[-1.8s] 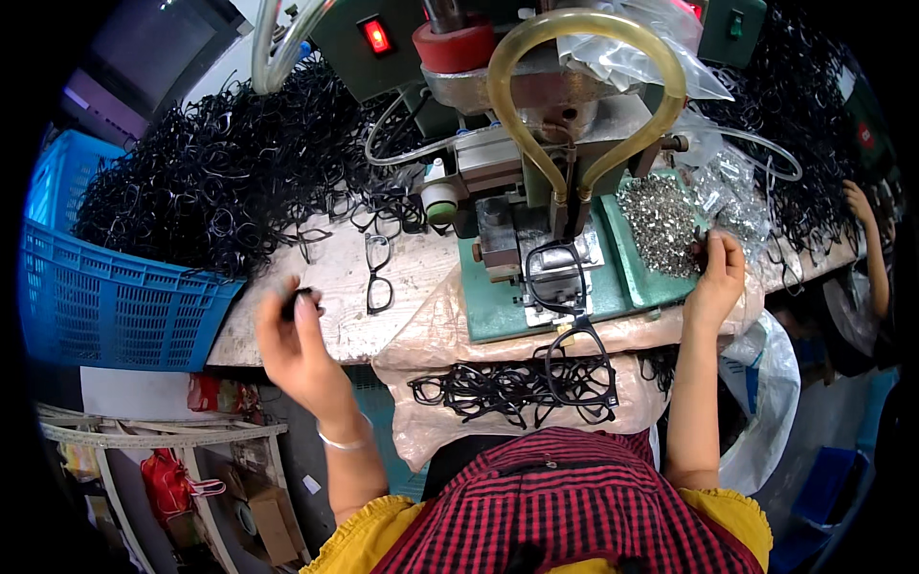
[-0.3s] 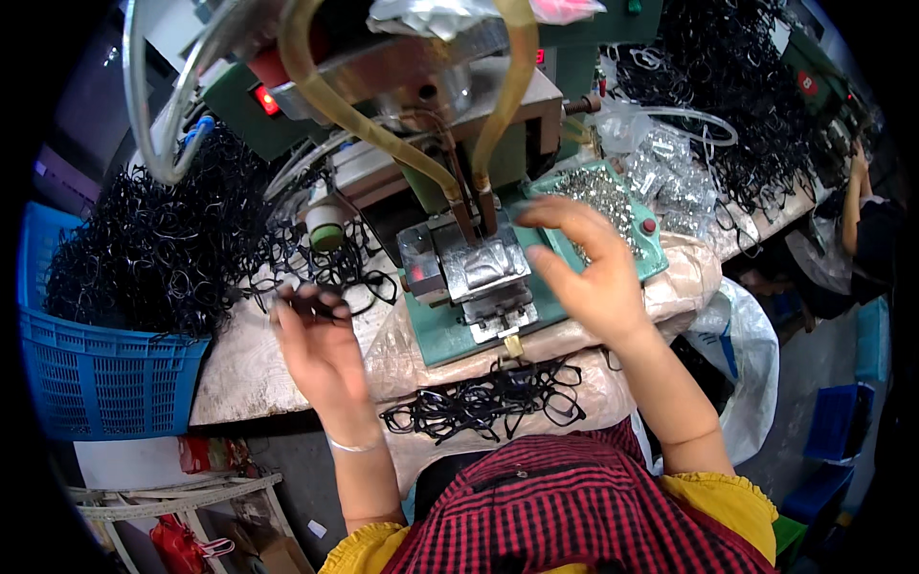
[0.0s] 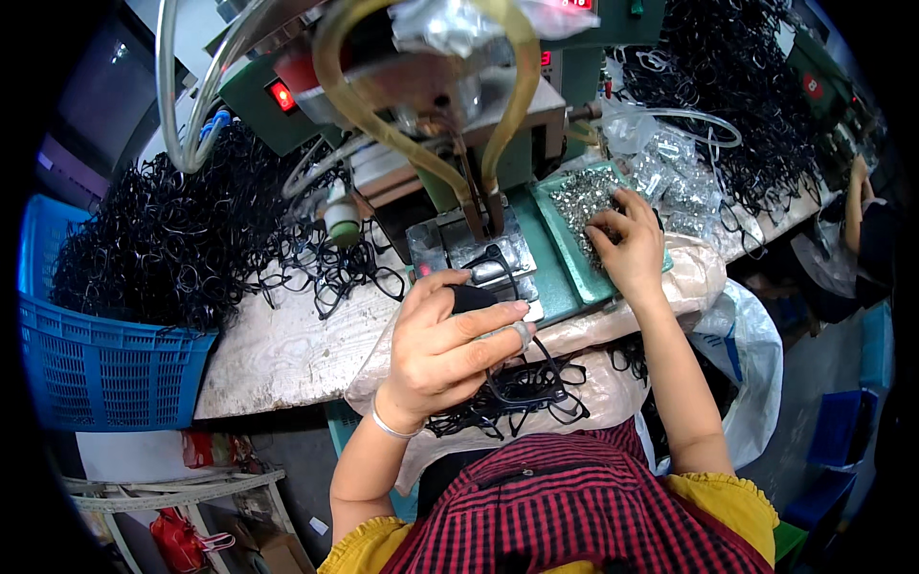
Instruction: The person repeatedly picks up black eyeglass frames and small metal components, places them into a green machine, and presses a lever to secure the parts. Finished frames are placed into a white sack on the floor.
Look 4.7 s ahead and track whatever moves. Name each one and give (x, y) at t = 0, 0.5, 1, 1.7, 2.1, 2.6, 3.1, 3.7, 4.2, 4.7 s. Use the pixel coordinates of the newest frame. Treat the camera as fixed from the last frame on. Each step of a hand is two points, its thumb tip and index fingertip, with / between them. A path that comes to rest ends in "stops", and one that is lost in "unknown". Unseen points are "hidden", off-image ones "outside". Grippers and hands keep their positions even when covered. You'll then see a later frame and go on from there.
black eyeglass frame: hidden hidden (328, 280) (334, 298) (418, 352) (514, 328) (512, 331) (512, 331) (512, 331) hidden
black eyeglass frame: hidden hidden hidden hidden hidden hidden hidden (301, 284) (311, 302) (515, 328)
left hand: (513, 351)/(522, 337) (315, 332)/(308, 324) (336, 279)/(329, 280) (345, 287)/(345, 280) (450, 340)/(458, 337) (507, 350)/(513, 339) (298, 282)/(284, 292) (309, 284)/(307, 281) (330, 319)/(323, 300) (491, 356)/(513, 344)
right hand: (597, 231)/(601, 218) (619, 227)/(618, 218) (650, 252)/(649, 241) (518, 240)/(529, 197) (529, 251)/(535, 204) (603, 225)/(605, 217) (586, 200)/(586, 190) (592, 261)/(590, 246) (512, 241)/(524, 194) (601, 236)/(603, 223)

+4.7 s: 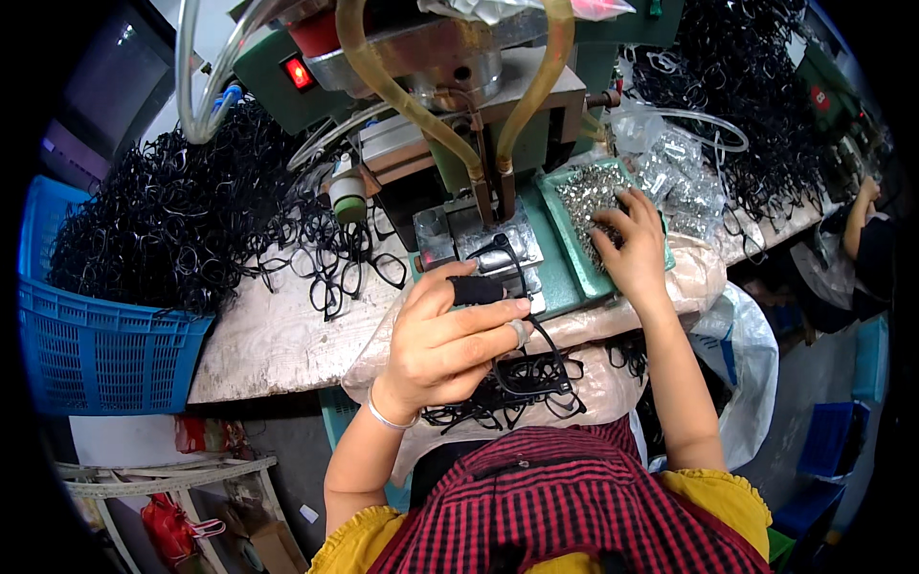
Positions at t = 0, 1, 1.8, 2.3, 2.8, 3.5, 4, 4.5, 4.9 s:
black eyeglass frame: hidden (324, 278) (345, 310) (361, 299) (332, 223) (335, 220) (328, 250) (515, 316) (517, 318)
left hand: (491, 345)/(514, 333) (335, 283)/(326, 279) (367, 334)/(367, 328) (347, 300)/(348, 283) (327, 243)/(315, 228) (330, 244)/(313, 222) (322, 268)/(316, 248) (504, 340)/(512, 334) (506, 337)/(519, 325)
right hand: (602, 230)/(604, 216) (608, 223)/(609, 214) (617, 227)/(615, 220) (507, 234)/(513, 217) (506, 244)/(526, 207) (493, 243)/(514, 192) (498, 237)/(513, 181) (624, 190)/(622, 181) (633, 189)/(628, 183)

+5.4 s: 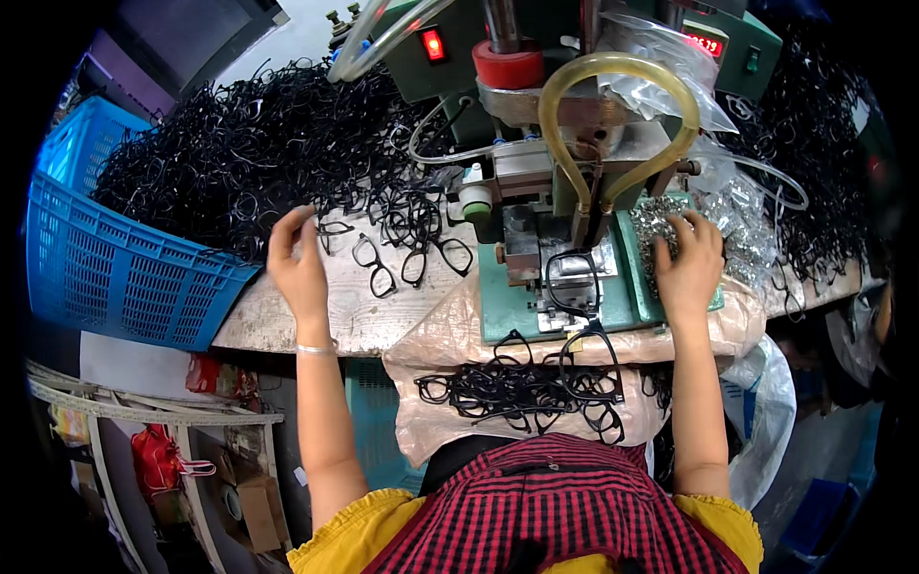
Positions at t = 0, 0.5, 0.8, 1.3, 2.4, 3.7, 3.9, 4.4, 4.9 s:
black eyeglass frame: (373, 267) (372, 258) (390, 258) (400, 208) (589, 329) hidden hidden hidden hidden
black eyeglass frame: hidden hidden hidden hidden hidden (404, 251) (451, 254) (577, 321) (583, 325)
left hand: (311, 222)/(309, 211) (382, 272)/(379, 252) (387, 255)/(398, 252) (443, 221)/(437, 196) (384, 281)/(377, 270) (419, 255)/(420, 234) (487, 265)/(486, 258) (577, 334)/(583, 331) (351, 214)/(353, 201)
right hand: (667, 237)/(673, 221) (711, 254)/(710, 244) (665, 249)/(664, 238) (583, 242)/(601, 203) (716, 260)/(719, 253) (591, 246)/(615, 196) (602, 266)/(615, 207) (645, 262)/(647, 250) (689, 240)/(690, 232)

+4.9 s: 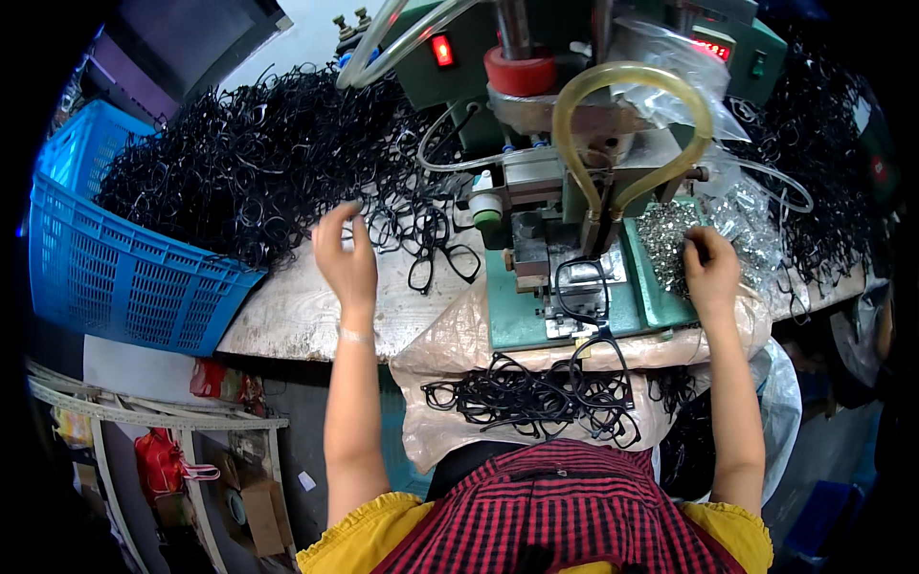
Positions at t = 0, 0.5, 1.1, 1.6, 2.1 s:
black eyeglass frame: hidden hidden (404, 257) (493, 299) (583, 330)
left hand: (356, 221)/(359, 208) (379, 253)/(373, 250) (403, 264)/(402, 254) (525, 304)/(529, 291) (567, 346)/(584, 340)
right hand: (693, 243)/(694, 236) (730, 305)/(731, 294) (604, 249)/(609, 228) (616, 277)/(620, 214) (635, 228)/(638, 220)

